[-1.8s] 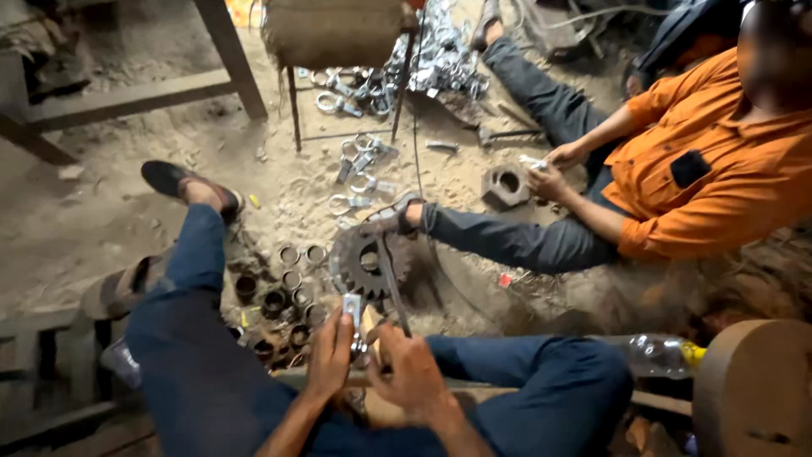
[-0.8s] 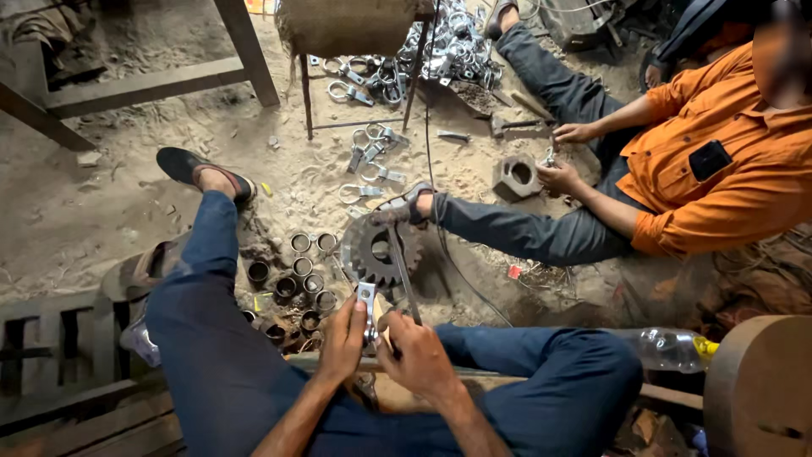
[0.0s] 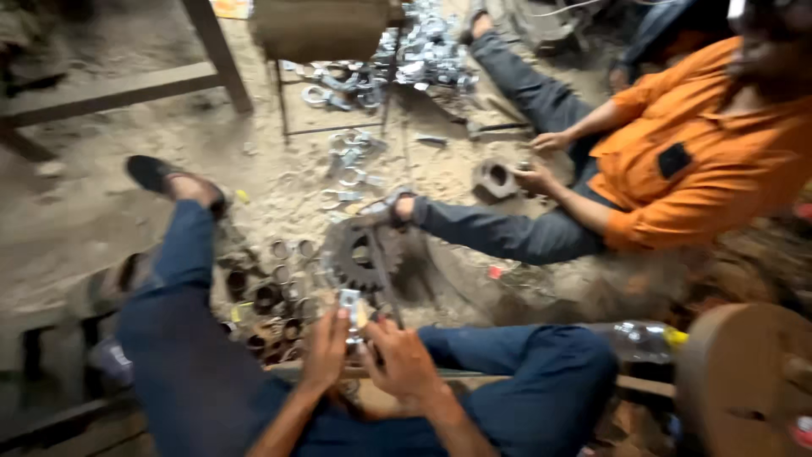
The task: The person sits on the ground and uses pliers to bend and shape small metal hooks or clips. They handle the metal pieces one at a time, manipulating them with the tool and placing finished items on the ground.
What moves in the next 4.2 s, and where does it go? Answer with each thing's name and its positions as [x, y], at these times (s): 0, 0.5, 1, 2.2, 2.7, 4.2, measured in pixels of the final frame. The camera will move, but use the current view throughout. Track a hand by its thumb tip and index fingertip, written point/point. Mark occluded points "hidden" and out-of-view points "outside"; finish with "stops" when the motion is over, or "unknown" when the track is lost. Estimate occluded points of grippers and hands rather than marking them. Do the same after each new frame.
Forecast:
silver metal ring clamp: [350, 320] [353, 325] [357, 329] [357, 328] [296, 322] [334, 342]
left hand: [344, 313]/[350, 307] [346, 317]/[352, 313] [348, 320]/[351, 311] [353, 321]/[359, 314] [286, 302]/[290, 323] [316, 316]/[333, 321]
right hand: [363, 349]/[366, 335] [362, 354]/[367, 347] [361, 356]/[366, 351] [367, 358]/[371, 350] [361, 408]/[366, 402] [423, 322]/[442, 298]

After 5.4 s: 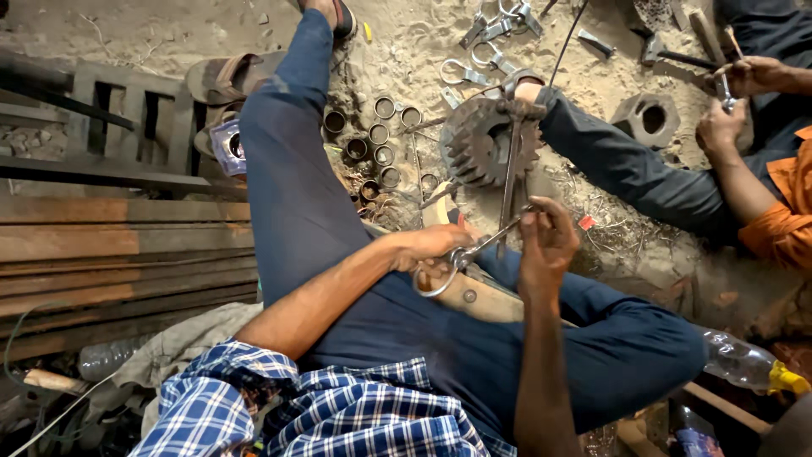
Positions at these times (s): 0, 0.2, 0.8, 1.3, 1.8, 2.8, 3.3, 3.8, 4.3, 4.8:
silver metal ring clamp: [444, 268] [445, 256] [409, 196] [439, 262] [435, 279] [435, 244] [434, 237] [433, 283] [434, 282] [440, 272]
slim steel wrench: [499, 234] [498, 229] [499, 235] [501, 240] [488, 253] [488, 230] [498, 226] [484, 256] [480, 253] [486, 245]
left hand: [473, 241]/[476, 256] [467, 215]/[473, 235] [392, 159]/[407, 170] [469, 243]/[464, 263] [460, 263]/[469, 278] [455, 200]/[459, 219] [455, 202]/[459, 225] [458, 272]/[467, 287] [460, 275]/[465, 289] [472, 251]/[468, 267]
right hand: [528, 212]/[535, 199] [530, 213]/[541, 203] [499, 228]/[500, 229] [553, 215]/[543, 217] [528, 219]/[523, 219] [525, 214]/[521, 215] [553, 221]/[544, 219] [528, 210]/[512, 217] [522, 210]/[507, 217] [516, 205]/[505, 211]

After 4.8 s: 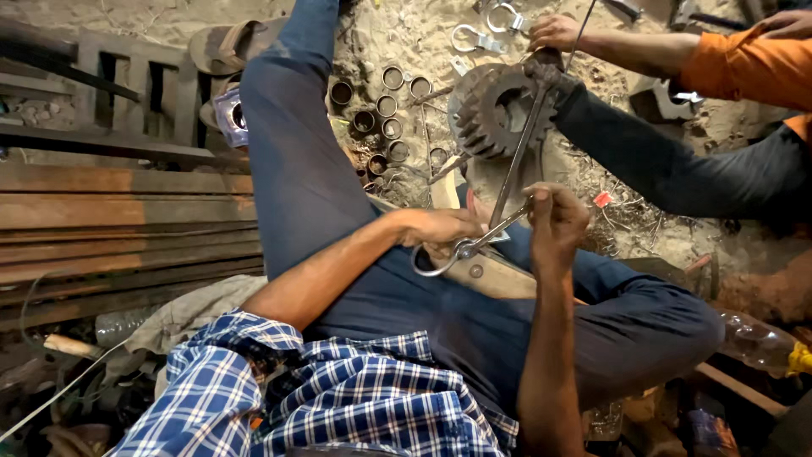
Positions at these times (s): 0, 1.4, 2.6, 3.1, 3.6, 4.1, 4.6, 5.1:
silver metal ring clamp: [450, 254] [445, 272] [469, 218] [461, 237] [443, 293] [447, 285] [446, 290] [451, 264]
slim steel wrench: [501, 227] [505, 237] [525, 209] [524, 221] [480, 257] [501, 252] [486, 257] [508, 234]
left hand: [485, 232]/[480, 250] [461, 272]/[465, 275] [480, 182]/[485, 198] [485, 193]/[484, 218] [469, 288]/[472, 298] [463, 277]/[486, 291] [479, 283]/[466, 291] [493, 240]/[496, 253]
right hand: [537, 185]/[523, 191] [553, 195]/[532, 206] [585, 187]/[565, 189] [583, 202]/[566, 200] [491, 220]/[485, 226] [530, 210]/[520, 223] [487, 224]/[485, 231] [554, 197]/[538, 207]

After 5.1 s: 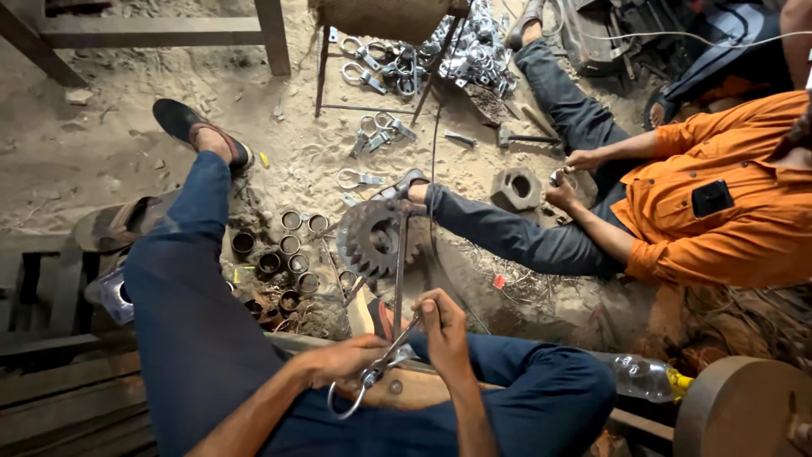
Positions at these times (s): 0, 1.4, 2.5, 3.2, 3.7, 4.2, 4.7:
silver metal ring clamp: [360, 383] [360, 365] [367, 341] [373, 372] [367, 383] [365, 369] [363, 361]
slim steel wrench: [397, 343] [394, 326] [406, 321] [417, 331] [399, 344] [403, 330] [398, 328]
left hand: [392, 349]/[401, 359] [371, 324]/[383, 321] [383, 293]/[386, 315] [398, 333]/[409, 345] [386, 349]/[401, 342] [394, 337]/[389, 356] [389, 327]/[384, 346]
right hand: [425, 301]/[416, 311] [424, 285]/[412, 292] [449, 294]/[434, 301] [455, 293]/[440, 303] [430, 311]/[427, 305] [432, 292]/[421, 301] [425, 293]/[417, 303]

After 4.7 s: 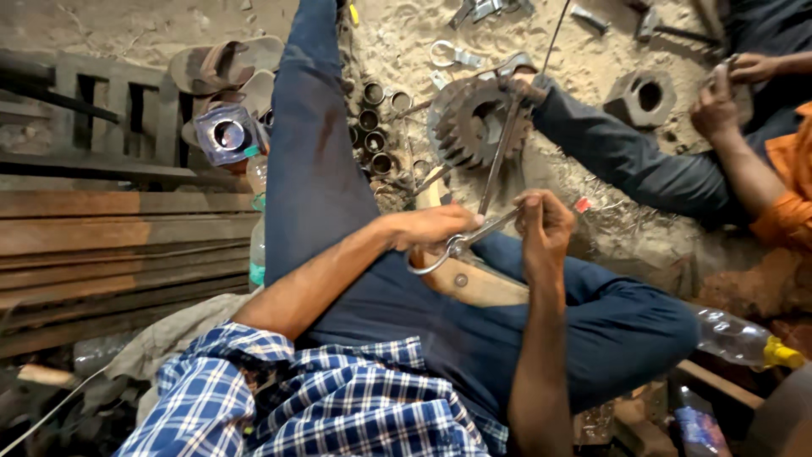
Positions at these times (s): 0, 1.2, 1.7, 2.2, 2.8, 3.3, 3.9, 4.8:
silver metal ring clamp: [444, 250] [469, 223] [455, 194] [438, 169] [426, 142] [424, 144] [423, 143] [497, 226]
slim steel wrench: [492, 225] [524, 217] [561, 237] [512, 235] [510, 233] [476, 246] hidden hidden
left hand: [479, 222]/[468, 240] [480, 209]/[487, 189] [470, 192]/[465, 172] [440, 161]/[434, 140] [441, 154]/[419, 131] [427, 159]/[418, 130] [434, 156]/[415, 135] [443, 239]/[469, 188]
right hand: [534, 194]/[519, 204] [585, 205]/[570, 205] [633, 241]/[613, 237] [566, 221]/[553, 221] [563, 219]/[550, 218] [504, 223]/[497, 221] [420, 276]/[419, 268] [543, 243]/[551, 230]

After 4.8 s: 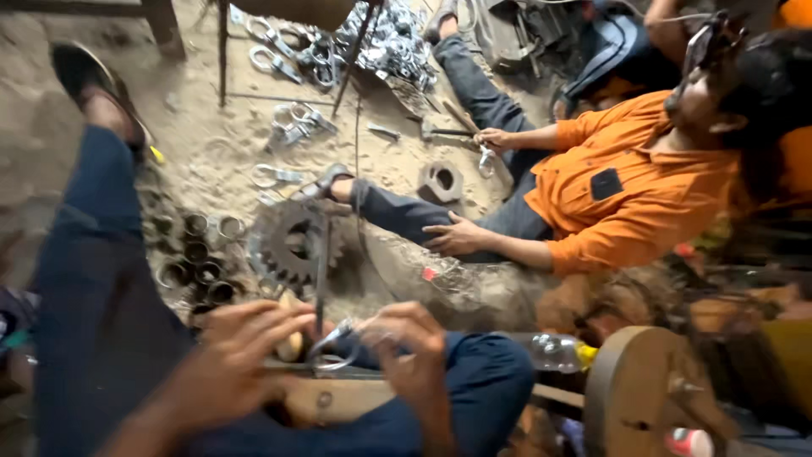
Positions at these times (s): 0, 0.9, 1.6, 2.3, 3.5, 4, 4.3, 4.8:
silver metal ring clamp: [337, 344] [428, 297] [429, 286] [405, 295] [399, 310] [401, 308] [389, 311] [398, 343]
left hand: [290, 377]/[298, 320] outside/[143, 410] [155, 379]/[214, 351] [281, 288]/[274, 293] [248, 250]/[251, 275] [252, 252]/[250, 267] [240, 265]/[248, 260] [329, 246]/[324, 218]
right hand: [383, 343]/[383, 331] [438, 294]/[436, 296] [455, 277]/[459, 278] [420, 294]/[420, 292] [413, 306]/[411, 304] [415, 304]/[417, 302] [412, 302]/[414, 302] [415, 332]/[416, 327]

